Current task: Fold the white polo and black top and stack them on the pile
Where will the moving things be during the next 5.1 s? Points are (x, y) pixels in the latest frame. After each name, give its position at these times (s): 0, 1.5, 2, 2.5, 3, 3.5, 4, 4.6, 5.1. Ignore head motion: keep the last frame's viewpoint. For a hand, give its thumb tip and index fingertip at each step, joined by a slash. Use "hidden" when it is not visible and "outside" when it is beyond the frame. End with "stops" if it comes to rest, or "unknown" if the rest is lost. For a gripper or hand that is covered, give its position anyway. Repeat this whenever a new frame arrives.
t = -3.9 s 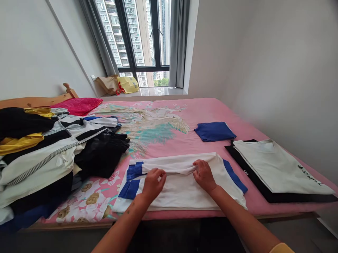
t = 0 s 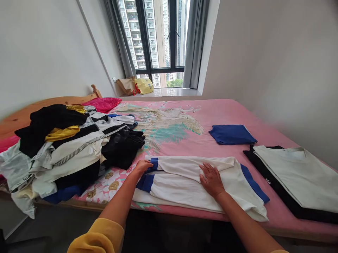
left hand: (153, 164)/(151, 165) (155, 171)/(153, 168) (154, 162)/(157, 158) (158, 174)/(162, 164) (158, 166)/(162, 162) (153, 175)/(160, 166) (158, 169)/(163, 163) (162, 172)/(161, 162) (164, 171)/(164, 163)
right hand: (203, 175)/(200, 166) (203, 175)/(200, 167) (203, 175)/(200, 166) (204, 175)/(203, 165) (197, 178)/(196, 170) (204, 181)/(199, 174) (196, 177)/(193, 169) (189, 175)/(191, 165) (233, 162)/(230, 159)

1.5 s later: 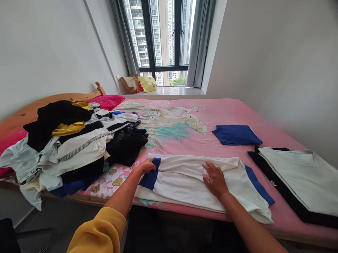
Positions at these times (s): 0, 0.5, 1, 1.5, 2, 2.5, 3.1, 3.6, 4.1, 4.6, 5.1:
white polo shirt with blue collar and cuffs: (200, 184) (200, 183) (199, 183) (200, 181) (198, 184) (200, 183) (195, 180) (193, 179) (189, 178) stops
left hand: (158, 169)/(156, 165) (158, 160)/(161, 156) (161, 171)/(165, 162) (161, 164)/(165, 160) (156, 173)/(164, 164) (161, 166)/(166, 161) (165, 170)/(165, 160) (167, 169)/(167, 161) (214, 177)/(212, 166) (207, 171)/(211, 168) (201, 171)/(199, 161)
right hand: (206, 174)/(203, 166) (206, 174)/(203, 166) (207, 174)/(206, 164) (200, 177)/(200, 169) (208, 180)/(202, 173) (200, 176)/(196, 168) (192, 173)/(194, 164) (238, 163)/(235, 160) (231, 156)/(232, 159) (219, 155)/(215, 155) (226, 153)/(222, 151)

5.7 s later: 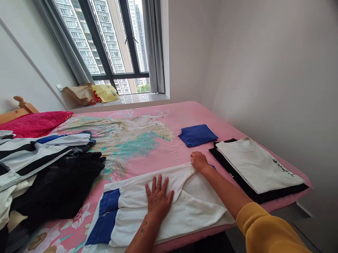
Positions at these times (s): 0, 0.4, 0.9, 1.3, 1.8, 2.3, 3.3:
white polo shirt with blue collar and cuffs: (161, 204) (161, 204) (161, 201) (162, 200) (161, 205) (162, 207) (173, 213)
left hand: (170, 191)/(167, 178) (171, 191)/(167, 178) (171, 185)/(169, 175) (171, 183)/(166, 170) (162, 182)/(155, 171) (152, 206)/(150, 190) outside/(81, 244)
right hand: (191, 159)/(189, 159) (178, 171)/(178, 164) (175, 179)/(174, 169) (175, 179)/(170, 170) (182, 173)/(184, 164) (200, 201)/(200, 185) (106, 227)/(107, 211)

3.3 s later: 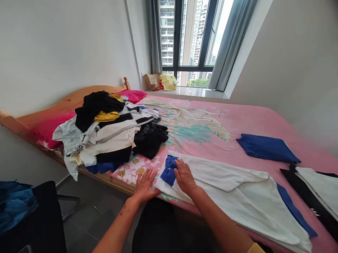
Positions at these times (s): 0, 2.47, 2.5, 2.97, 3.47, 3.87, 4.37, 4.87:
white polo shirt with blue collar and cuffs: (230, 191) (265, 191) (266, 191) (258, 192) (269, 193) (263, 191) (259, 192) (259, 192)
left hand: (159, 190)/(157, 172) (290, 195)/(277, 181) (289, 195)/(277, 181) (245, 175)/(236, 162) (257, 187)/(252, 173) (261, 194)/(259, 180) (236, 200)/(230, 177) (228, 208)/(223, 184)

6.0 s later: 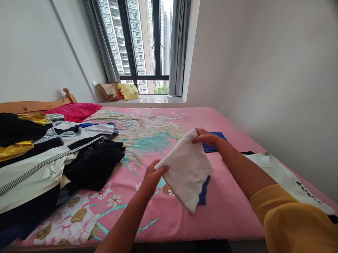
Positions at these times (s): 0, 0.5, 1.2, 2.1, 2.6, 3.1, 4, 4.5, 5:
white polo shirt with blue collar and cuffs: (187, 169) (168, 171) (171, 204) (169, 199) (171, 203) (171, 204) (171, 205) (169, 209) (172, 207)
left hand: (168, 170)/(167, 167) (150, 190)/(154, 185) (133, 251)/(144, 235) (161, 223)/(156, 203) (143, 246)/(140, 227) (139, 245)/(139, 245) (143, 244)/(139, 252) (139, 241)/(139, 236) (159, 219)/(157, 202)
right hand: (193, 144)/(189, 139) (193, 181)/(189, 180) (215, 233)/(206, 229) (176, 213)/(179, 196) (204, 229)/(203, 219) (204, 230)/(203, 234) (204, 230)/(204, 239) (201, 224)/(206, 234) (199, 203)/(199, 205)

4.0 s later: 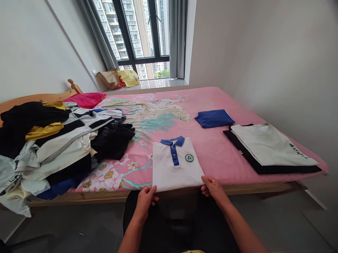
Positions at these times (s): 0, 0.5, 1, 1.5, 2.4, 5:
white polo shirt with blue collar and cuffs: (176, 164) (175, 166) (177, 167) (175, 167) (176, 166) (267, 134)
left hand: (157, 185)/(155, 191) (154, 182)/(153, 181) (167, 173)/(165, 164) (164, 161)/(158, 153) (156, 188)/(151, 185) (243, 113)/(247, 116)
right hand: (202, 176)/(202, 183) (200, 174)/(203, 180) (199, 161)/(199, 163) (185, 159)/(189, 151) (207, 189)/(206, 184) (298, 143)/(300, 145)

